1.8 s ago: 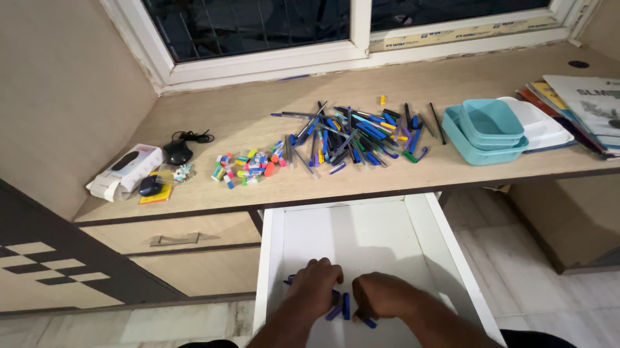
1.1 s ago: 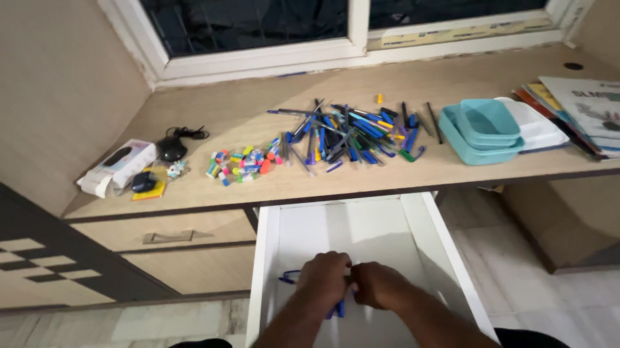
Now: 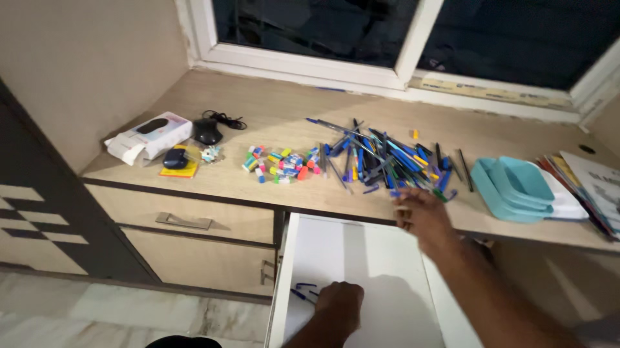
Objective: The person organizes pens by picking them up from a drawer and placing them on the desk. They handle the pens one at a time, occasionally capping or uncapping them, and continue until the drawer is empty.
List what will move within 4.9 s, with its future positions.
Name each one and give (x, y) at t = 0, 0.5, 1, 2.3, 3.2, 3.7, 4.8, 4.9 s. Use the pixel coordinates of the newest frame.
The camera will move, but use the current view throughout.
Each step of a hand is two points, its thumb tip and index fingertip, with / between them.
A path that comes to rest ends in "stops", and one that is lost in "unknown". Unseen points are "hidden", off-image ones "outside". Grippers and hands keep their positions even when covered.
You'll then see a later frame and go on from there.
left hand: (350, 321)/(348, 313) (350, 315)/(353, 309) (358, 319)/(355, 307) (380, 278)/(376, 272) (374, 261)/(375, 270) (383, 273)/(379, 276) (374, 283)/(373, 281) (375, 282)/(374, 279)
right hand: (402, 197)/(399, 192) (394, 251)/(386, 239) (376, 290)/(368, 290) (391, 262)/(389, 264) (384, 277)/(376, 270) (394, 263)/(393, 260) (387, 273)/(380, 269) (386, 274)/(381, 268)

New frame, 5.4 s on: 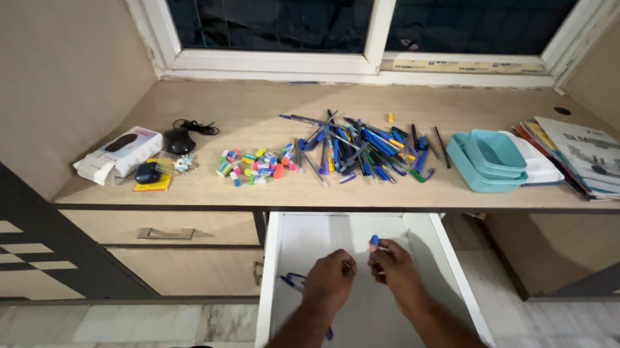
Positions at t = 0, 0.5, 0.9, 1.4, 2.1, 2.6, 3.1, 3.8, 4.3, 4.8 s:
bright blue pen cap: (375, 241) (399, 159) hidden hidden hidden hidden hidden hidden hidden hidden
slim pen cap with blue clip: (296, 276) (296, 276) (296, 276) (296, 276) hidden hidden hidden (348, 264) (357, 250) (371, 220)
dark blue pen cap: hidden hidden hidden (327, 308) hidden hidden hidden (371, 276) (382, 261) (394, 246)
small translucent blue pen cap: hidden (300, 284) (300, 284) hidden hidden hidden (340, 272) hidden hidden hidden
left hand: (353, 269)/(352, 268) (352, 271)/(354, 274) (351, 270)/(354, 273) (327, 245)/(331, 244) (327, 242)/(329, 239) (336, 269)/(333, 256) (333, 285)/(335, 265) (346, 268)/(344, 265) (347, 269)/(346, 259) (351, 278)/(351, 271)
right hand: (372, 250)/(370, 248) (401, 169)/(402, 168) (383, 215)/(378, 211) (348, 288)/(338, 282) (327, 320)/(324, 311) (353, 275)/(341, 282) (361, 281)/(351, 272) (364, 258)/(357, 260) (365, 248)/(368, 259) (384, 228)/(383, 226)

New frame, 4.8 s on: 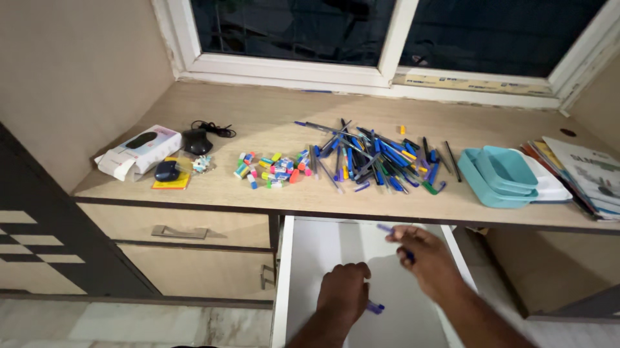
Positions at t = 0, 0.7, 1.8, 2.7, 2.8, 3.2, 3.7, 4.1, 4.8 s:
purple pen cap: (373, 308) (373, 308) (373, 308) (373, 308) (372, 306) (372, 303) (373, 317) (372, 314) (379, 281)
dark blue pen cap: (409, 256) (433, 195) hidden hidden hidden hidden hidden hidden hidden
left hand: (365, 285)/(366, 278) (366, 284)/(365, 276) (360, 280)/(359, 270) (348, 288)/(351, 271) (346, 290)/(352, 273) (346, 294)/(353, 282) (340, 289)/(352, 280) (344, 290)/(352, 282) (347, 295)/(353, 282)
right hand: (400, 237)/(398, 235) (428, 197)/(425, 186) (361, 187)/(356, 185) (374, 309)/(380, 297) (373, 312)/(381, 299) (372, 311)/(377, 297) (374, 298)/(376, 297) (375, 319)/(378, 307) (375, 290)/(372, 284)

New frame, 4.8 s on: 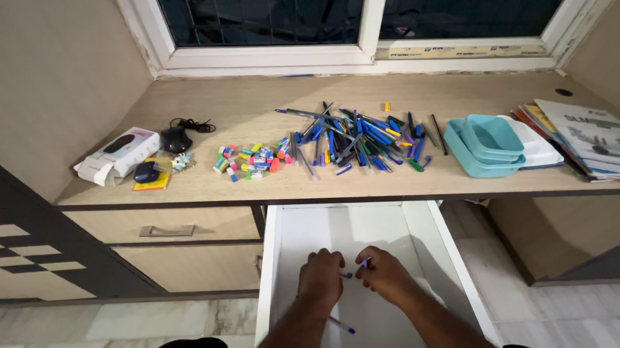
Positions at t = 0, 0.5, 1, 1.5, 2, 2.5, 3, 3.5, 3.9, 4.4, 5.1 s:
purple pen cap: (365, 263) (377, 253) (406, 151) hidden hidden hidden hidden hidden hidden hidden hidden
small translucent blue pen cap: (346, 276) (347, 277) (347, 279) (346, 278) (342, 280) (339, 267) (341, 258) (364, 245) (349, 216) (329, 178) hidden
left hand: (334, 279)/(340, 267) (336, 284)/(341, 272) (339, 285)/(340, 274) (341, 284)/(338, 271) (333, 280)/(334, 272) (336, 271)/(333, 261) (336, 256)/(340, 257) (348, 258)/(350, 258) (338, 250)/(339, 246) (328, 234)/(322, 234) (320, 233)/(314, 226)
right hand: (362, 272)/(359, 266) (384, 247)/(378, 246) (418, 148)/(403, 149) (361, 226)/(356, 220) (350, 270)/(343, 265) (345, 272)/(340, 261) (346, 258)/(341, 253) (368, 234)/(367, 250) (356, 254)/(352, 260) (331, 183)/(330, 188) (351, 269)/(344, 267)

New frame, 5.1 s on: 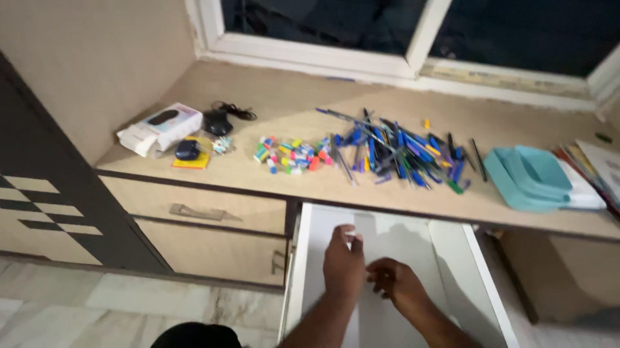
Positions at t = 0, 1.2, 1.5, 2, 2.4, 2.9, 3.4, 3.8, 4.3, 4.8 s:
clear ballpoint pen with blue ends: hidden hidden hidden outside (415, 334) (419, 310) (422, 283) (420, 267) (398, 229) (383, 166)
left hand: (360, 238)/(353, 230) (361, 231)/(356, 223) (361, 232)/(357, 225) (392, 270)/(393, 264) (385, 295)/(386, 296) (391, 276)/(392, 274) (393, 276)/(392, 270) (391, 282)/(390, 283) (385, 276)/(384, 281) (383, 280)/(383, 283)
right hand: (378, 279)/(370, 275) outside outside outside (422, 320)/(426, 346) (424, 313)/(419, 322) (422, 298)/(416, 289) (415, 286)/(417, 281) (385, 245)/(382, 242) (380, 165)/(375, 170)

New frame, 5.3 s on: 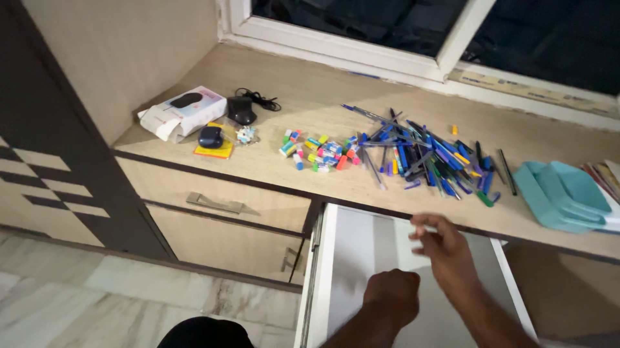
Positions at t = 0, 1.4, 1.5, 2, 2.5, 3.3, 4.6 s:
left hand: (410, 295)/(408, 294) (414, 254)/(417, 246) (418, 235)/(421, 223) (387, 172)/(383, 161) (395, 172)/(389, 163) (389, 158)/(380, 135) outside/(377, 342)
right hand: (420, 231)/(417, 222) (412, 316)/(411, 316) (411, 316)/(408, 317) (413, 322)/(407, 320) (413, 322)/(406, 320) (404, 322)/(399, 321) (411, 337)/(406, 337)

